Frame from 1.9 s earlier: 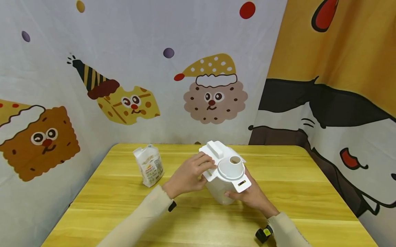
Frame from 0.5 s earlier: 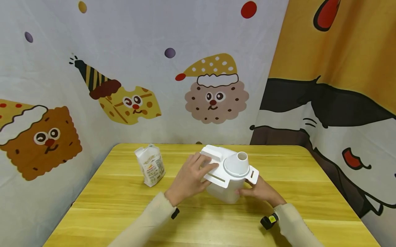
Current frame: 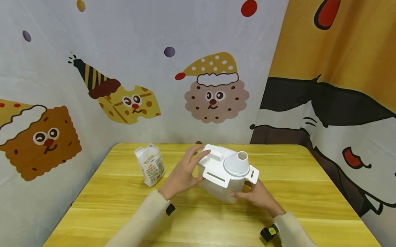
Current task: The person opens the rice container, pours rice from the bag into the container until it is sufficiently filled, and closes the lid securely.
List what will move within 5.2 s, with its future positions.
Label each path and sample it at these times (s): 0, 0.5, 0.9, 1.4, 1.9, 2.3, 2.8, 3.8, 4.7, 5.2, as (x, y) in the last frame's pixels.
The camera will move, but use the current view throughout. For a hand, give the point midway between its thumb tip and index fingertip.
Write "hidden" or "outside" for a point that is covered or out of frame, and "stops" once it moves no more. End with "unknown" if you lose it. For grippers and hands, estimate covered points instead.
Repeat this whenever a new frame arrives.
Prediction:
left hand: (209, 165) (209, 164) (210, 167) (211, 167) (212, 166) (213, 169) (216, 172) (217, 173) (224, 176) (219, 176)
right hand: (235, 183) (236, 181) (238, 179) (237, 179) (237, 177) (238, 176) (241, 173) (241, 171) (243, 168) (240, 171)

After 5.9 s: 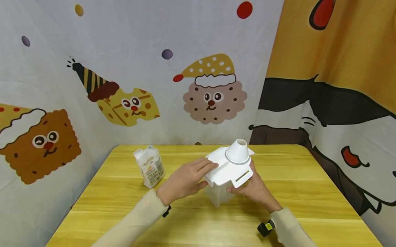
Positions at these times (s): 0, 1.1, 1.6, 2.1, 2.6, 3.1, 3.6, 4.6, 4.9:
white lid with funnel spout: (229, 165) (228, 165) (229, 165) (229, 165) (229, 165) (229, 165) (230, 164) (212, 151) (201, 151)
translucent plastic container: (221, 191) (220, 192) (221, 193) (221, 192) (221, 192) (221, 192) (221, 191) (225, 180) (225, 177)
left hand: (214, 176) (212, 178) (221, 174) (225, 165) (222, 167) (221, 168) (222, 164) (204, 156) (195, 154)

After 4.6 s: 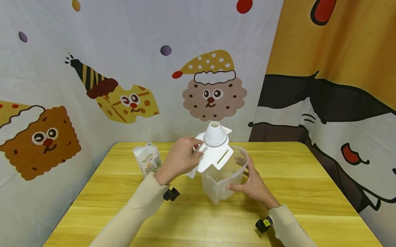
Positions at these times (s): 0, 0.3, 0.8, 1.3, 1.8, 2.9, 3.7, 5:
white lid with funnel spout: (210, 149) (199, 149) (188, 155) (181, 166) (178, 175) (180, 190) (179, 194) (178, 196)
left hand: (202, 154) (194, 151) (181, 157) (173, 168) (169, 178) (174, 193) (175, 196) (148, 167)

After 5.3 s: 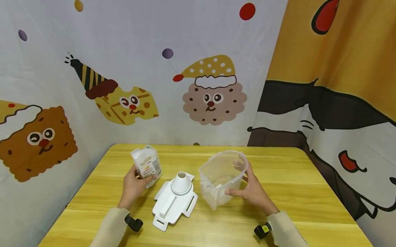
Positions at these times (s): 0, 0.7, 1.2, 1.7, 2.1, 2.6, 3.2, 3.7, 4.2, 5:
white printed rice bag: (147, 166) (150, 167) (149, 164) (150, 161) (152, 158) (157, 155) (167, 154) (173, 158) (180, 158) (188, 160)
left hand: (150, 170) (152, 170) (152, 168) (153, 167) (155, 166) (156, 163) (162, 165) (167, 169) (172, 168) (178, 164)
right hand: (235, 173) (235, 174) (239, 172) (240, 169) (235, 164) (216, 164) (187, 169) (177, 171) (178, 171) (182, 170)

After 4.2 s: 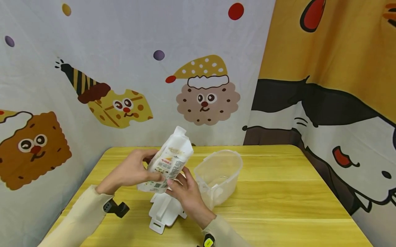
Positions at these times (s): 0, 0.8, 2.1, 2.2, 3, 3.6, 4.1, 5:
white printed rice bag: (168, 161) (175, 162) (179, 164) (179, 164) (182, 164) (184, 163) stops
left hand: (166, 170) (171, 166) (173, 168) (174, 168) (177, 166) (179, 164) stops

